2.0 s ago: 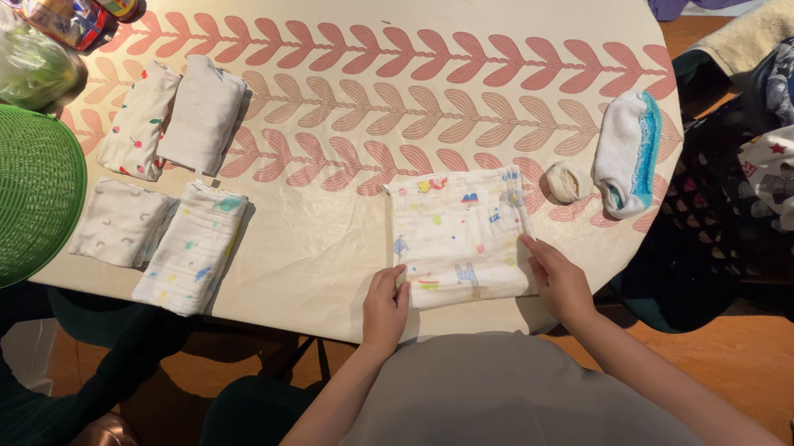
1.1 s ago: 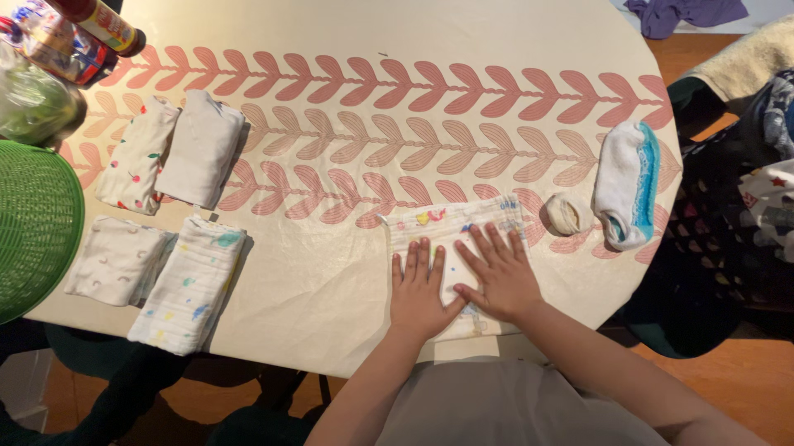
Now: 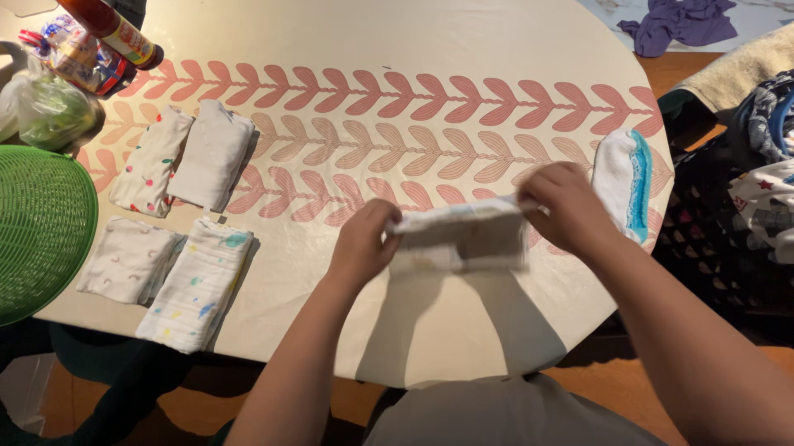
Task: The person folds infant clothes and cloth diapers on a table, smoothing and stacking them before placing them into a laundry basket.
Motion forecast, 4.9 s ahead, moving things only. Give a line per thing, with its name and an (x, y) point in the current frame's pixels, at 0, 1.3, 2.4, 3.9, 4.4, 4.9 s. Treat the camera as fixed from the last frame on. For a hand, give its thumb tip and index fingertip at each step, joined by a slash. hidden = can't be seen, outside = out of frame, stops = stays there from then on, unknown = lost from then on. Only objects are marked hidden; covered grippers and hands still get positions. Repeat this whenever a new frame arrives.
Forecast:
white cloth diaper with colorful prints: (459, 235) (455, 277) (463, 279) (225, 285) (224, 273) (224, 273)
left hand: (397, 234)/(395, 220) (398, 271)/(390, 268) (446, 287)/(437, 250) (198, 323)/(169, 313) (262, 323)/(215, 301) (337, 288)/(312, 250)
right hand: (528, 207)/(527, 200) (510, 250)/(522, 253) (470, 289)/(484, 247) (242, 226)/(227, 210) (235, 286)/(216, 246) (421, 280)/(436, 239)

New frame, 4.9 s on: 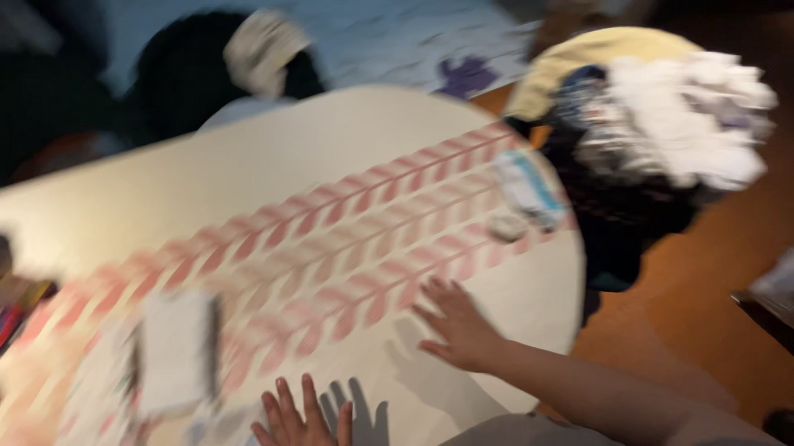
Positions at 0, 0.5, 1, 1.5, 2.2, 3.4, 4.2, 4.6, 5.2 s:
white baby pants: (720, 97) (720, 97) (673, 113) (684, 140) (711, 169) (725, 216) (593, 235) (455, 283) (437, 330)
left hand: (345, 407)/(304, 381) (639, 235)/(628, 194) (663, 173)/(647, 150) (633, 125)/(608, 112) (687, 175)/(673, 170) (753, 290)/(741, 291) (551, 266)/(576, 266) (386, 295)/(384, 280) (376, 313)/(402, 308)
right hand: (421, 346)/(414, 303) (655, 225)/(664, 205) (695, 130)/(692, 127) (726, 130)/(720, 126) (678, 207)/(686, 181) (634, 182)/(609, 168) (594, 253)/(558, 241) (558, 238)/(534, 247) (469, 302)/(460, 255)

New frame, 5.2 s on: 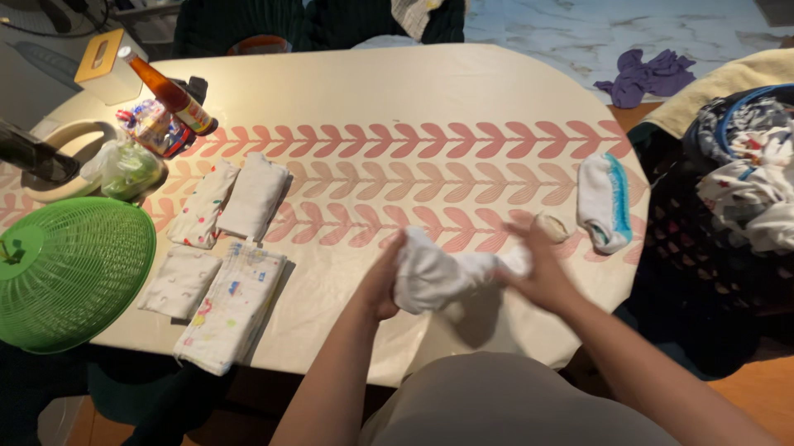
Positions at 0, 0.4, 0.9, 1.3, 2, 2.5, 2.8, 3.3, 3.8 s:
white baby pants: (447, 273) (441, 267) (493, 256) (492, 272) (443, 271) (485, 295) (449, 172) (487, 263) (470, 208)
left hand: (407, 240)/(433, 250) (401, 260)/(397, 249) (547, 312)/(532, 283) (519, 289)/(509, 269) (447, 252)/(439, 242) (437, 242)/(415, 238) (371, 184)/(378, 164) (402, 242)/(395, 232) (416, 218)/(403, 195)
right hand: (495, 273)/(506, 229) (484, 256)/(487, 246) (447, 250)/(435, 240) (456, 245)/(438, 236) (497, 252)/(485, 204) (514, 278)/(508, 249) (525, 124)/(501, 116) (556, 226)/(530, 205) (545, 166)/(538, 145)

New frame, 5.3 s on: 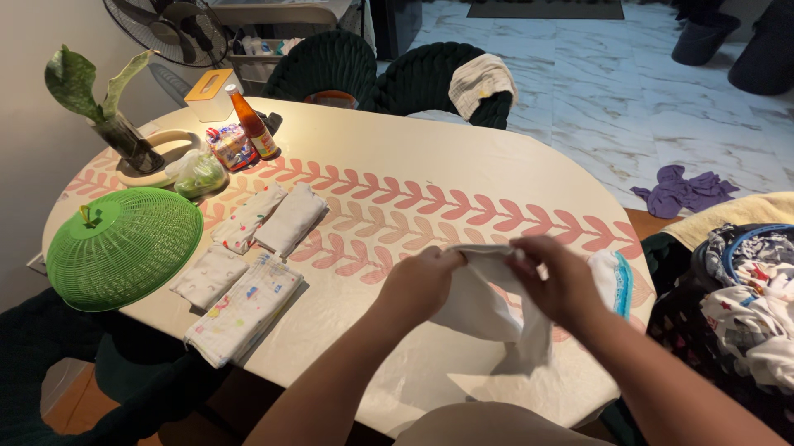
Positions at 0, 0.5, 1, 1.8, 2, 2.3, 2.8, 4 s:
white baby pants: (490, 297) (461, 296) (458, 314) (460, 362) (467, 359) (466, 360) (466, 356) (461, 363)
left hand: (447, 269)/(461, 259) (429, 284)/(426, 272) (403, 275)/(418, 258) (378, 414)/(389, 394) (410, 401)/(403, 389) (419, 399)/(407, 368) (418, 399)/(406, 363) (430, 398)/(415, 359)
right hand: (514, 264)/(518, 247) (495, 284)/(498, 274) (483, 269)/(475, 278) (519, 392)/(517, 396) (542, 353)/(561, 350) (533, 350)/(553, 351) (542, 320)/(551, 317) (523, 317)/(544, 334)

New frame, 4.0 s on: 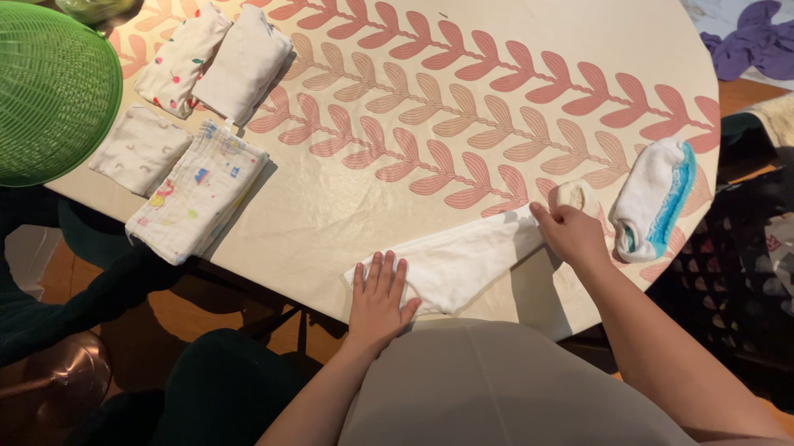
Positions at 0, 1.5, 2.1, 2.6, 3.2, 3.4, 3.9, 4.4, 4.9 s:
white baby pants: (453, 263) (451, 259) (441, 265) (459, 237) (467, 262) (463, 262) (472, 255) (474, 261) (483, 269)
left hand: (416, 299)/(401, 260) (420, 301)/(412, 261) (371, 283)/(362, 247) (379, 284)/(378, 275) (382, 301)/(386, 295) (383, 301)/(386, 295) (391, 302)/(391, 293) (425, 306)/(417, 294) (473, 249)/(476, 229)
right hand: (533, 212)/(553, 230) (530, 203)/(534, 209) (510, 222)/(497, 202) (576, 244)/(570, 236) (574, 265)/(576, 256) (559, 260)/(577, 256) (580, 224)/(589, 225) (571, 240)/(589, 226) (549, 291)/(560, 283)

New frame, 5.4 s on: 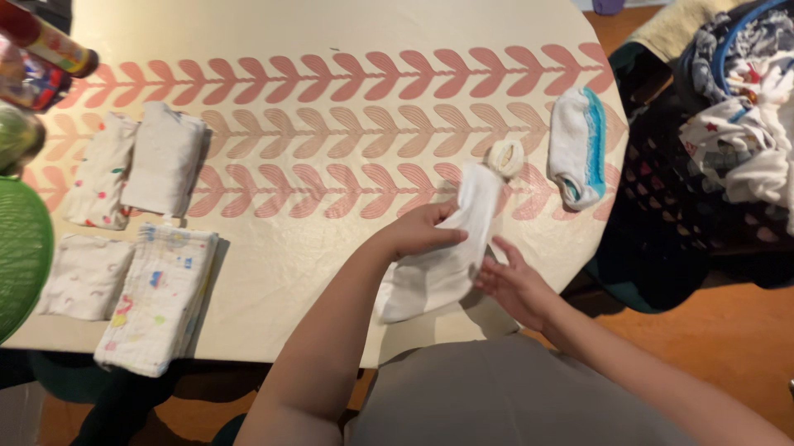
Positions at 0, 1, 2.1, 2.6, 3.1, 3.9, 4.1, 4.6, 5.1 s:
white baby pants: (440, 258) (388, 203) (406, 258) (407, 260) (406, 253) (405, 242) (392, 242) (120, 258) (88, 240)
left hand: (463, 237)/(466, 227) (384, 272)/(386, 255) (395, 296)/(388, 274) (386, 322)/(401, 282) (390, 267)/(383, 267) (415, 264)/(391, 235) (395, 264)/(365, 235) (89, 266)/(69, 267) (125, 242)/(73, 233)
right hand: (490, 261)/(492, 240) (440, 239)/(429, 232) (402, 287)/(386, 242) (445, 289)/(414, 279) (428, 253)/(432, 246) (409, 232)/(427, 221) (380, 228)/(392, 219) (111, 212)/(118, 191) (76, 209)/(76, 192)

